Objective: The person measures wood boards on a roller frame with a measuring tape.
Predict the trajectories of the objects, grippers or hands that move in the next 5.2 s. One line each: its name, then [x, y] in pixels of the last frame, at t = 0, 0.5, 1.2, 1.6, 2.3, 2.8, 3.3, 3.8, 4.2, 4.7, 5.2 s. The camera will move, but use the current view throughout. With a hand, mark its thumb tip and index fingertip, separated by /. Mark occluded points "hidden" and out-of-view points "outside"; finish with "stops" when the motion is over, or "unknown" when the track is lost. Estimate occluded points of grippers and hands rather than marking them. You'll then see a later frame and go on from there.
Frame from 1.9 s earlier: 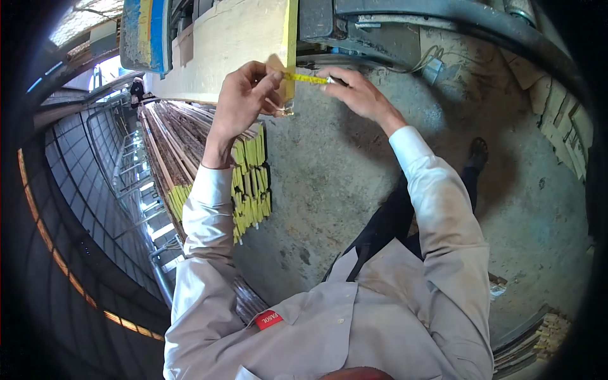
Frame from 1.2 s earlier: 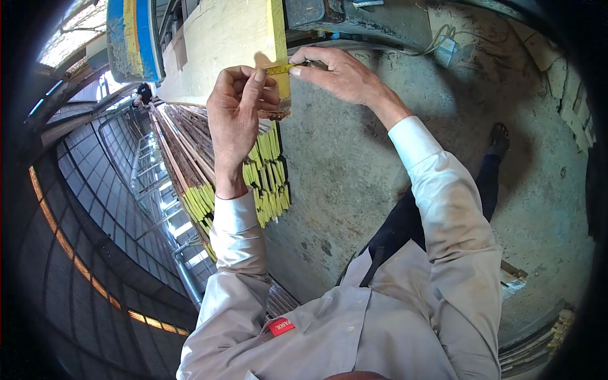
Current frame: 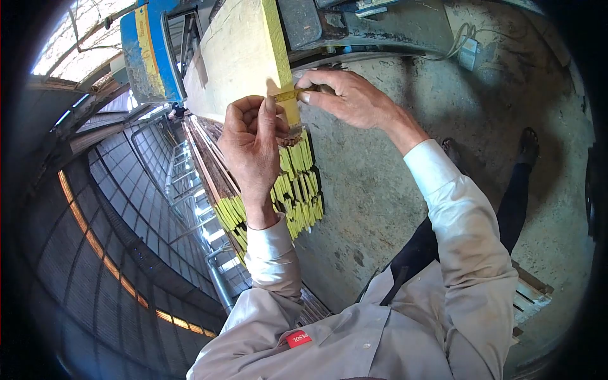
left hand: [271, 102]/[269, 101] [271, 101]/[268, 102] [270, 100]/[269, 101] [270, 100]/[269, 101] [268, 98]/[268, 102] [267, 98]/[268, 101] [246, 103]/[247, 104] [230, 112]/[216, 110] [260, 106]/[260, 105] [271, 100]/[276, 102] [269, 100]/[274, 103]
right hand: [305, 96]/[306, 93] [305, 97]/[306, 95] [304, 96]/[304, 94] [305, 96]/[301, 93] [304, 94]/[299, 93] [307, 92]/[303, 94] [318, 97]/[316, 95] [320, 92]/[319, 94] [320, 92]/[316, 92] [306, 95]/[303, 92] [304, 94]/[303, 94]

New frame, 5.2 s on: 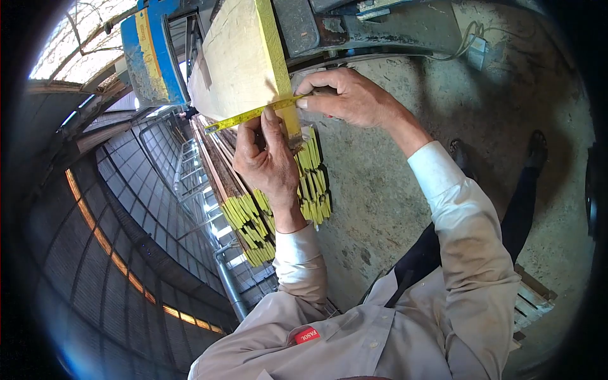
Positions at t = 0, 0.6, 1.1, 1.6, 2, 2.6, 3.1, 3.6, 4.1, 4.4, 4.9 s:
left hand: [267, 112]/[273, 114] [269, 113]/[273, 114] [263, 119]/[273, 121] [260, 120]/[270, 120] [268, 127]/[262, 120] [263, 119]/[266, 116] [246, 122]/[253, 117] [257, 121]/[264, 120] [264, 118]/[268, 117] stops

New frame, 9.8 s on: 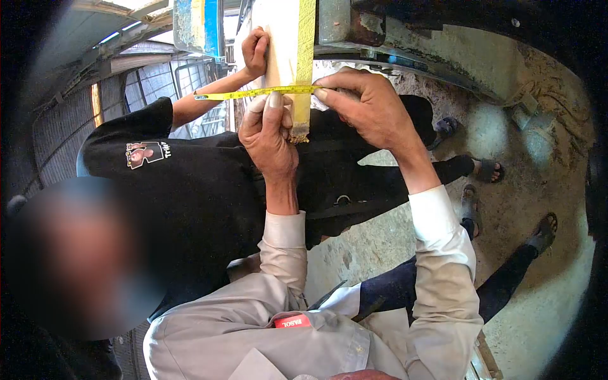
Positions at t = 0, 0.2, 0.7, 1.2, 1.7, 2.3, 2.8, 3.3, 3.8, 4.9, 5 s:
yellow measuring tape: [306, 89] [306, 90] [306, 88] [308, 86] [313, 96] [413, 224] [424, 305] [243, 182] [243, 182] hidden hidden
left hand: [272, 98]/[284, 100] [272, 99]/[284, 101] [272, 98]/[281, 98] [275, 94]/[284, 95] [280, 103]/[285, 102] [315, 195]/[285, 151] [381, 333]/[387, 311] [354, 275]/[355, 260] [371, 258]/[372, 249] [375, 236]/[381, 240] [367, 238]/[373, 242]
right hand: [322, 97]/[320, 92] [323, 98]/[320, 93] [324, 95]/[322, 89] [326, 92]/[323, 87] [329, 100]/[330, 96] [386, 218]/[385, 207] [413, 267]/[409, 244] [224, 203]/[259, 173] [265, 87]/[283, 101] [266, 64]/[305, 71] [245, 68]/[294, 72]

